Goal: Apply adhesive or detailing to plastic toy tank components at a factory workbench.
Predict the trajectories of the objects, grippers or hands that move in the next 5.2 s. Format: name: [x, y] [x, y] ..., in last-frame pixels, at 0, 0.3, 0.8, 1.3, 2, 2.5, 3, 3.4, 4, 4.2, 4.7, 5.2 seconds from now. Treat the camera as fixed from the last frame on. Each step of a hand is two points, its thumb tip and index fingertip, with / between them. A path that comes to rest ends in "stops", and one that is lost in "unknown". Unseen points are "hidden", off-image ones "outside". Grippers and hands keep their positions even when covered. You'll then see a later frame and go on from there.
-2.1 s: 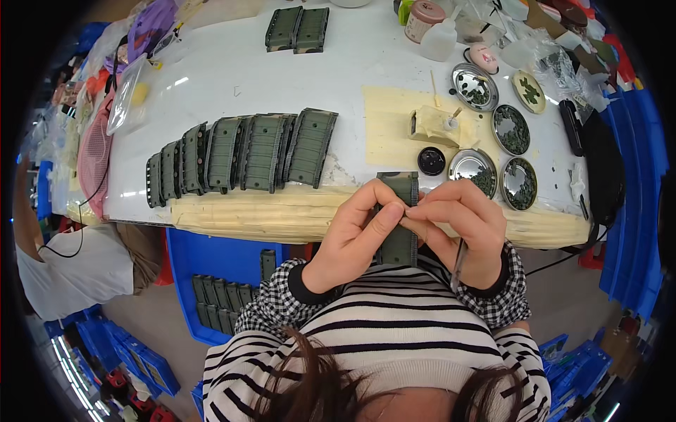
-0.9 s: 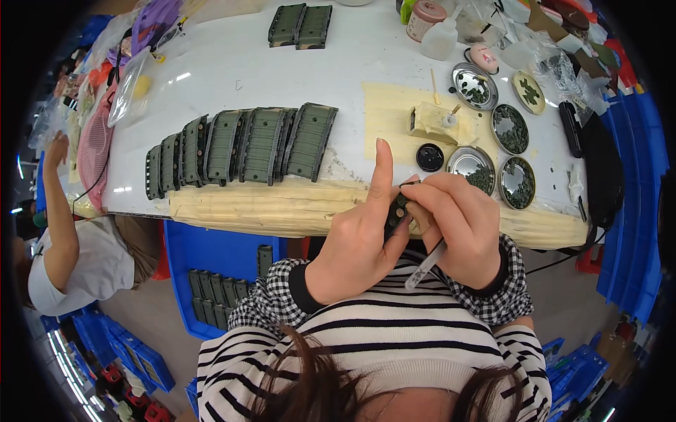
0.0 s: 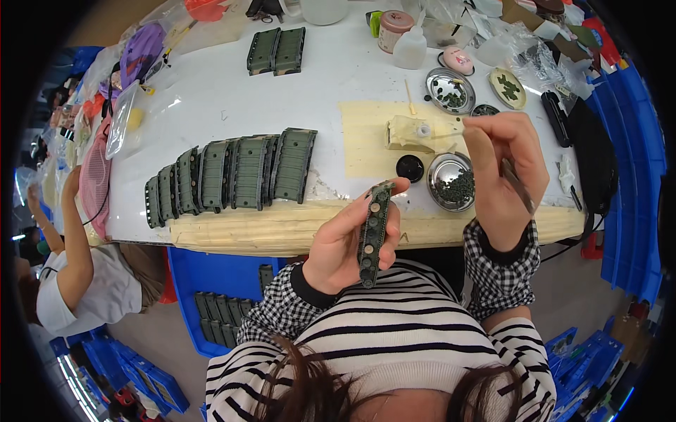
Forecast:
green toy tank hull: [374, 234] [378, 238] [374, 224] [370, 210] [386, 221] [376, 217] [362, 226] [364, 230] [365, 233] [364, 227] [376, 211] [334, 215]
metal tweezers: [513, 181] [489, 199] [484, 197] [447, 153] [477, 210] [491, 166] [490, 219] [461, 234] [464, 235] [464, 229] [477, 228] [496, 231]
thin glue applicator stick: [454, 133] [431, 168] [429, 172] [423, 179] [415, 188] [444, 130] [425, 121] stops
right hand: [466, 132]/[472, 126] [448, 168]/[440, 167] [441, 168]/[436, 164] [438, 128]/[443, 120] [425, 178]/[422, 173] [453, 125]/[456, 125] [474, 219]/[455, 180] [431, 241]/[427, 203] [428, 235]/[422, 208] [428, 233]/[427, 202] [442, 222]/[438, 209] [472, 222]/[466, 215]

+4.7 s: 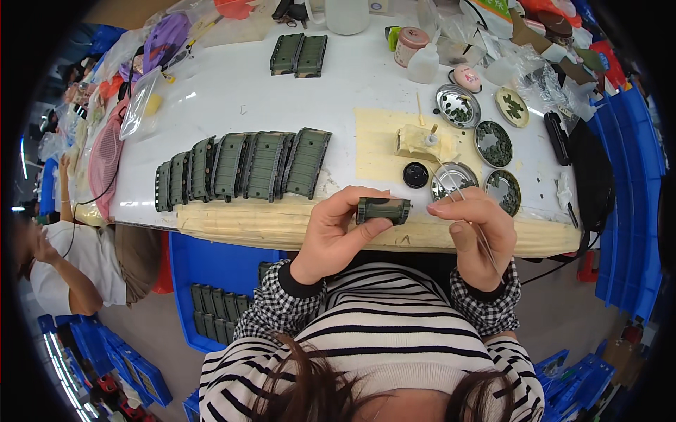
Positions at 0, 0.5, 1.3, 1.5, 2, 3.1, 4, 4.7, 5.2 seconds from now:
green toy tank hull: [382, 211] [342, 212] [313, 141] [315, 157] stops
green toy tank hull: [311, 56] [311, 56] [311, 56] [311, 56] [318, 25] [367, 198] [410, 222] stops
metal tweezers: [476, 229] [493, 235] [511, 240] [510, 239] [512, 230] [497, 201] [475, 259] [461, 274] [469, 272]
left hand: [384, 222]/[383, 199] [328, 192]/[346, 172] [323, 133]/[295, 117] [331, 59]/[301, 61] [325, 42]/[309, 40] [363, 190]/[358, 156] [400, 198]/[413, 217] stops
right hand: [444, 223]/[440, 210] [472, 225]/[466, 219] [499, 233]/[502, 218] [500, 233]/[504, 214] [508, 219]/[518, 198] [471, 192]/[473, 186] [433, 265]/[434, 225] [427, 260]/[424, 232] [428, 266]/[427, 233]

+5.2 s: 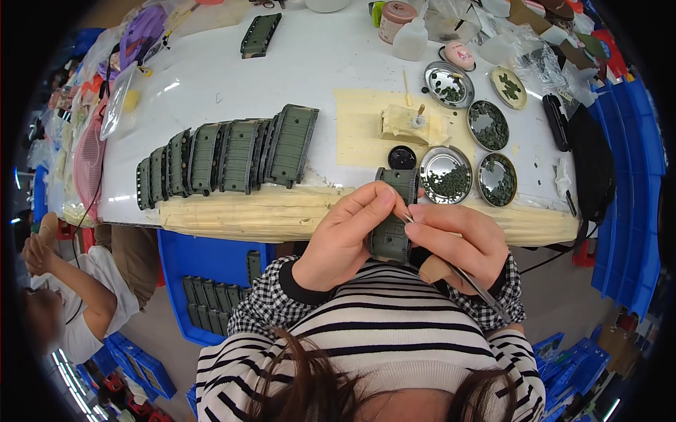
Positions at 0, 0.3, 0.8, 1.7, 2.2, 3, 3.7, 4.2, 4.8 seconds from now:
green toy tank hull: [394, 215] [394, 216] [397, 219] [398, 219] [374, 201] [336, 194] [344, 193] stops
metal tweezers: [458, 270] [443, 271] [444, 272] [444, 272] [496, 220] [454, 175] [468, 217] [467, 217] [466, 229]
left hand: [381, 189]/[400, 212] [382, 189]/[402, 210] [382, 188]/[401, 212] [384, 190]/[405, 209] [379, 204]/[356, 143] [344, 190]/[340, 158] [345, 183]/[345, 157] [346, 186]/[346, 158] [351, 186]/[351, 163]
right hand: [414, 261]/[412, 227] [414, 251]/[410, 226] [421, 247]/[411, 225] [421, 247]/[411, 226] [460, 203]/[450, 188] [423, 162]/[418, 158] [435, 211]/[416, 202] [433, 211]/[416, 200] [428, 220]/[416, 208]

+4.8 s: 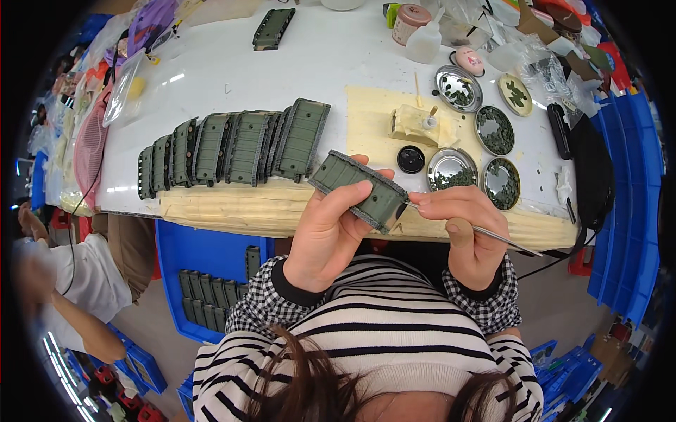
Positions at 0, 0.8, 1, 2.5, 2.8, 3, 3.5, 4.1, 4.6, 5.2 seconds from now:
green toy tank hull: [359, 191] [364, 188] [365, 187] [367, 189] [369, 189] [372, 191] [380, 190] [376, 187] [378, 188] [361, 184]
metal tweezers: [475, 229] [475, 233] [477, 237] [478, 247] [480, 245] [483, 253] [486, 265] [482, 257] [486, 255] [497, 197]
right hand: [438, 218]/[427, 207] [438, 232]/[430, 204] [433, 232]/[428, 207] [436, 241]/[431, 217] [438, 239]/[432, 215] [439, 242]/[437, 222] [444, 267]/[446, 231] [438, 258]/[438, 229] [446, 246]/[443, 223] [471, 182]/[471, 176]

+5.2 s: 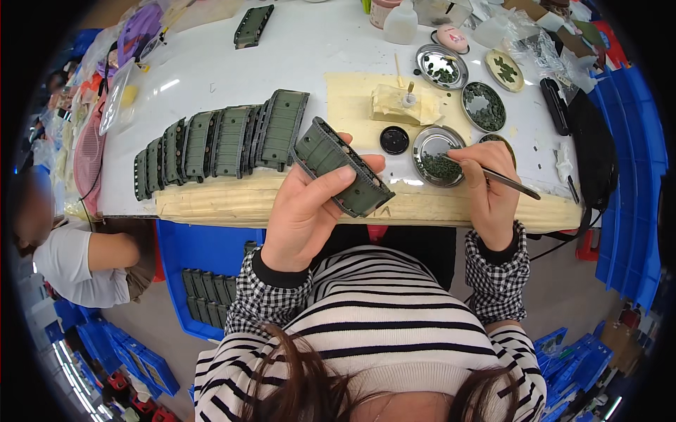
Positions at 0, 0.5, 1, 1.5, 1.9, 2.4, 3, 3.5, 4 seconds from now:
green toy tank hull: [341, 168] [359, 176] [378, 190] [377, 189] [377, 190] [386, 182] [375, 176] stops
metal tweezers: [488, 174] [485, 168] [498, 170] [490, 164] [488, 163] [473, 179] [433, 220] [460, 181] [458, 179]
left hand: [345, 171]/[349, 137] [363, 174]/[349, 125] [368, 170]/[386, 180] [362, 164]/[380, 180] [366, 166]/[380, 182] [369, 149]/[396, 168] [369, 158]/[382, 172] [364, 154]/[384, 168] [366, 156]/[387, 173]
right hand: [459, 160]/[459, 154] [455, 156]/[456, 152] [471, 154]/[455, 155] [464, 150]/[461, 150] [462, 149]/[457, 150] [426, 171]/[419, 161] [390, 205]/[386, 173] [442, 171]/[413, 161] [436, 168]/[413, 162]

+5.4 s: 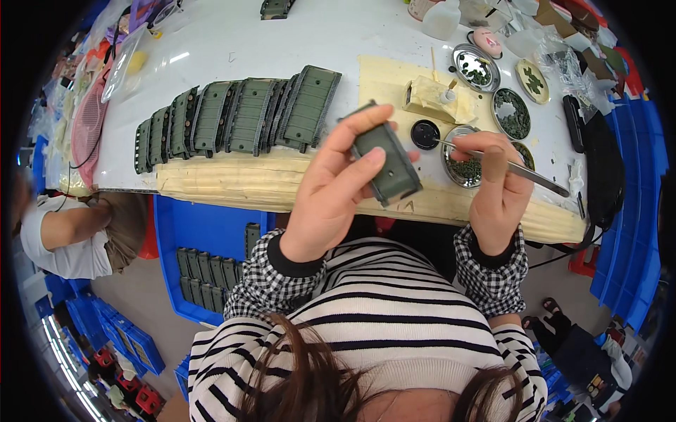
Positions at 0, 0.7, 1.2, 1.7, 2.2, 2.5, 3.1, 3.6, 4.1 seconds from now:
green toy tank hull: [381, 154] [357, 131] [370, 129] [378, 133] [379, 136] [383, 137] [391, 136] [417, 198] [416, 211]
metal tweezers: [503, 166] [475, 153] [485, 208] [478, 212] [470, 222] [470, 228] [517, 223] [471, 212] [474, 236]
left hand: [376, 148]/[388, 112] [357, 137]/[339, 81] [362, 129]/[351, 81] [375, 135]/[355, 89] [371, 137]/[363, 90] [376, 140]/[365, 89] [377, 132]/[376, 87] [380, 167]/[419, 171] [381, 181]/[411, 207]
right hand: [488, 144]/[459, 140] [451, 135]/[441, 133] [457, 188]/[436, 175] [436, 191]/[424, 175] [425, 203]/[418, 181] [424, 209]/[419, 186] [480, 213]/[478, 178] [436, 203]/[438, 171] [430, 219]/[440, 193]

